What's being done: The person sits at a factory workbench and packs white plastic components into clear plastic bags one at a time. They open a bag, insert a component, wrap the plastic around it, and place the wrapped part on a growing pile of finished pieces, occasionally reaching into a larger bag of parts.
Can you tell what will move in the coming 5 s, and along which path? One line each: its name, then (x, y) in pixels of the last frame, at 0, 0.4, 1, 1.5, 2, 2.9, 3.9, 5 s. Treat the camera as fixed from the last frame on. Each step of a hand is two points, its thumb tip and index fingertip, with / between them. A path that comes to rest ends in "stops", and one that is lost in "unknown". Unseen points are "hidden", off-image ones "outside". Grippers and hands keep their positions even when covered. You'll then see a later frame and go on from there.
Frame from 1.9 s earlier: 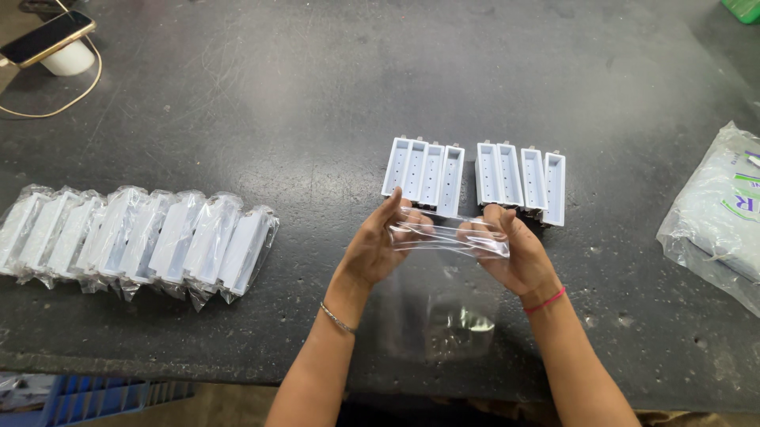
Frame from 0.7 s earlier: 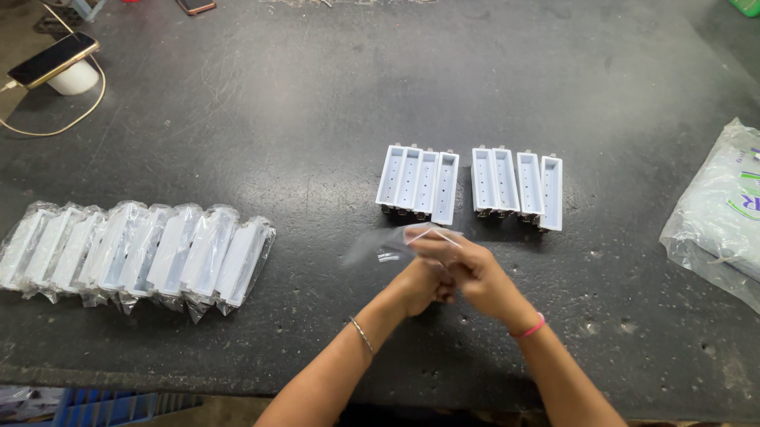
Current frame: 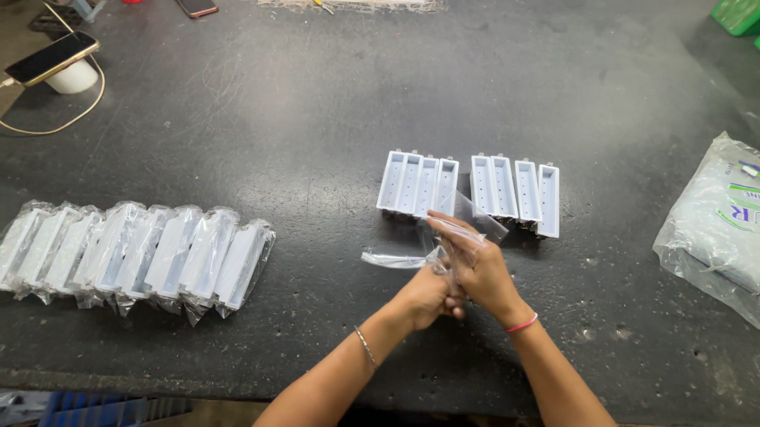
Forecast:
clear plastic bag: (437, 241) (480, 251) (431, 269) (374, 235) (349, 245) (325, 230) (390, 255) (421, 295)
white plastic component: (444, 190) (444, 190) (444, 190) (444, 190) (444, 190) (470, 204) (395, 248) (408, 299)
left hand: (463, 281)/(465, 272) (500, 313)/(496, 313) (393, 217)/(391, 217) (338, 211)/(321, 203) (410, 246)/(410, 194) (381, 206)/(376, 197) (455, 244)/(452, 236) (440, 275)/(417, 232)
right hand: (442, 246)/(437, 215) (450, 236)/(472, 200) (418, 302)/(419, 221) (412, 304)/(413, 222) (415, 291)/(411, 227) (488, 225)/(491, 231) (442, 284)/(441, 273) (471, 278)/(463, 275)

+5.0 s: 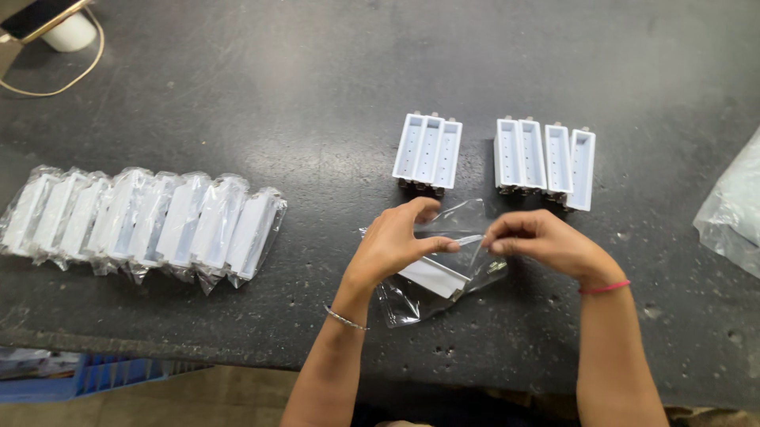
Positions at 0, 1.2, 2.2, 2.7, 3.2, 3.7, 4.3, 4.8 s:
clear plastic bag: (437, 267) (436, 226) (446, 239) (447, 243) (443, 236) (457, 224) (445, 231) (447, 232)
white plastic component: (425, 272) (443, 240) (443, 245) (446, 246) (440, 241) (452, 231) (441, 238) (443, 239)
left hand: (459, 247)/(435, 201) (380, 166)/(376, 160) (452, 212)/(441, 203) (457, 219)/(456, 197) (456, 219)/(446, 182) (457, 225)/(450, 195) (456, 217)/(442, 199) (458, 222)/(445, 203)
right hand: (491, 250)/(482, 247) (466, 226)/(456, 217) (468, 229)/(454, 216) (469, 230)/(455, 210) (457, 242)/(450, 202) (497, 193)/(494, 193) (480, 211)/(472, 201) (483, 212)/(477, 206)

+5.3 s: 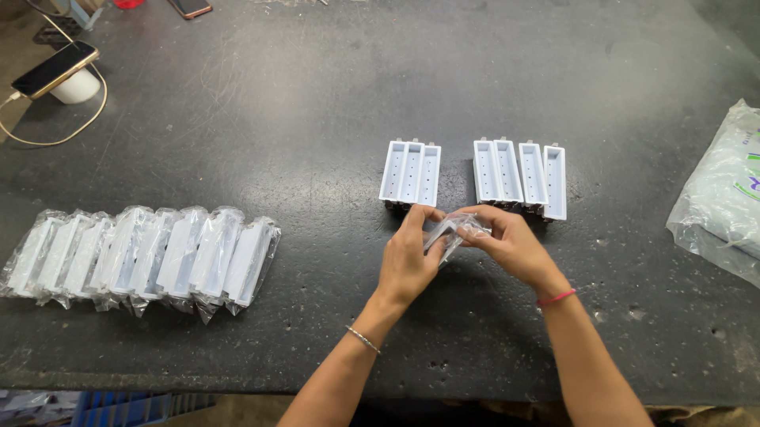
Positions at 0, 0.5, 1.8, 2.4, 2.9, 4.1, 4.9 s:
clear plastic bag: (444, 240) (455, 237) (448, 237) (448, 237) (450, 237) (230, 253) (257, 254)
white plastic component: (435, 246) (447, 244) (441, 244) (443, 244) (445, 244) (230, 253) (257, 254)
left hand: (447, 238)/(436, 218) (447, 239)/(454, 217) (446, 242)/(450, 214) (445, 237)/(446, 219) (449, 251)/(444, 216) (239, 221)/(234, 202) (359, 192)/(344, 178)
right hand: (461, 230)/(452, 219) (464, 221)/(455, 211) (461, 224)/(456, 220) (458, 233)/(451, 221) (452, 242)/(457, 227) (491, 193)/(486, 190) (601, 182)/(591, 180)

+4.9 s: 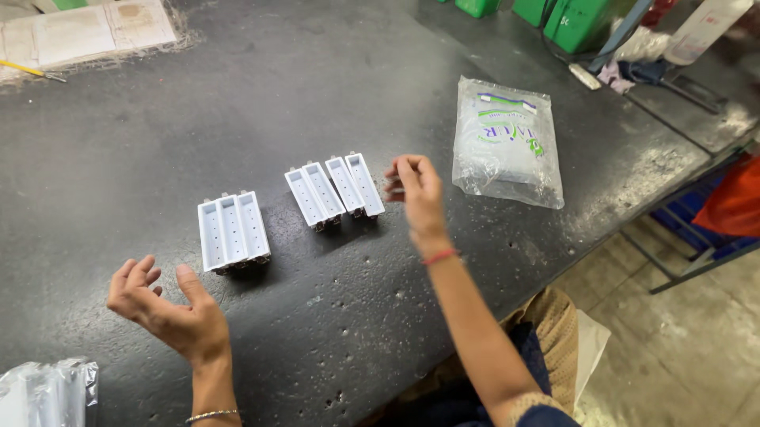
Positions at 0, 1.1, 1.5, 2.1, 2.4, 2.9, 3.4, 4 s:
left hand: (182, 271)/(155, 265) (195, 264)/(176, 258) (197, 264)/(181, 257) (198, 263)/(179, 252) (199, 263)/(179, 251) (204, 262)/(187, 250) (204, 264)/(190, 252) (210, 263)/(194, 251)
right hand: (398, 169)/(392, 169) (491, 153)/(497, 148) (499, 153)/(505, 146) (512, 145)/(512, 139) (514, 147)/(510, 139) (501, 160)/(511, 149) (504, 145)/(510, 139) (509, 184)/(505, 178)

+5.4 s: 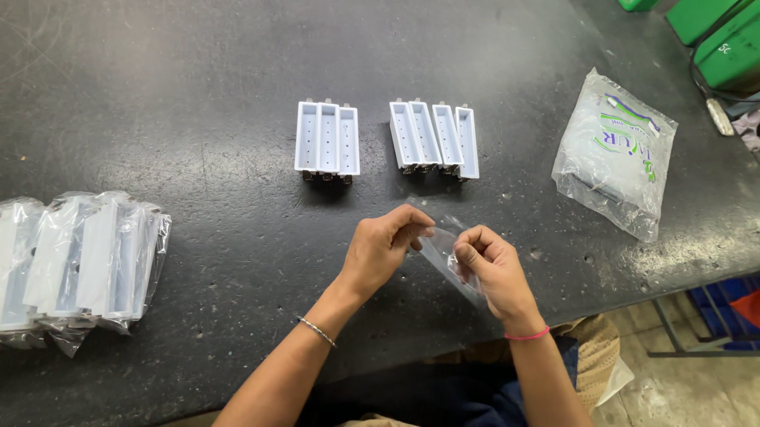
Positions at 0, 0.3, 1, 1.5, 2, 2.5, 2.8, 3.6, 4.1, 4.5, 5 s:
clear plastic bag: (442, 249) (435, 254) (384, 235) (389, 229) (403, 226) (387, 237) (374, 258) (348, 252) (334, 237) (307, 256) (429, 198)
clear plastic bag: (461, 263) (461, 281) (634, 243) hidden hidden hidden hidden hidden hidden hidden hidden
left hand: (421, 229)/(427, 221) (402, 218)/(410, 213) (336, 180)/(337, 182) (340, 180)/(342, 183) (347, 176)/(343, 171) (345, 176)/(343, 176) (352, 186)/(352, 183) (340, 174)/(346, 187) (306, 161)/(298, 189) (335, 174)/(338, 191) (409, 237)/(407, 252)
right hand: (459, 245)/(460, 250) (476, 248)/(476, 255) (641, 225)/(651, 227) (617, 122)/(621, 114) (544, 182)/(540, 182) (386, 191)/(384, 185) (380, 190)/(378, 191) (368, 185)/(360, 186) (396, 186)/(386, 200) (366, 236)/(340, 235) (395, 180)/(398, 165)

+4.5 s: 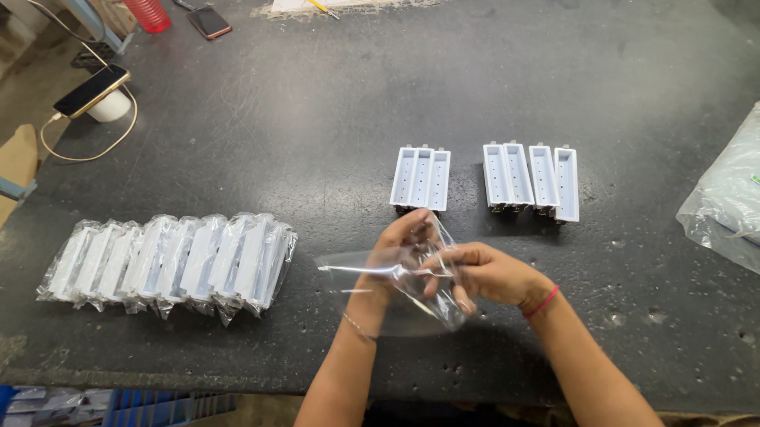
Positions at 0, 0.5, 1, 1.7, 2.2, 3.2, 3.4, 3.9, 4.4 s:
clear plastic bag: (398, 282) (522, 239) (490, 226) (405, 211) (389, 234) (368, 224) (364, 213) (356, 216) (396, 204)
white plastic component: (439, 180) (439, 180) (439, 180) (439, 180) (439, 180) (444, 184) (448, 195) (469, 176) (443, 223)
left hand: (428, 211)/(430, 226) (501, 277)/(498, 292) (427, 215)/(442, 212) (338, 192)/(342, 206) (334, 189)/(330, 200) (385, 208)/(379, 199) (379, 204)/(377, 192) (378, 197)/(376, 187) (428, 212)/(429, 198)
right hand: (453, 270)/(429, 266) (485, 218)/(487, 204) (445, 255)/(474, 177) (430, 274)/(434, 205) (422, 291)/(414, 225) (437, 235)/(454, 212) (441, 235)/(464, 224) (495, 205)/(496, 208) (468, 226)/(457, 225)

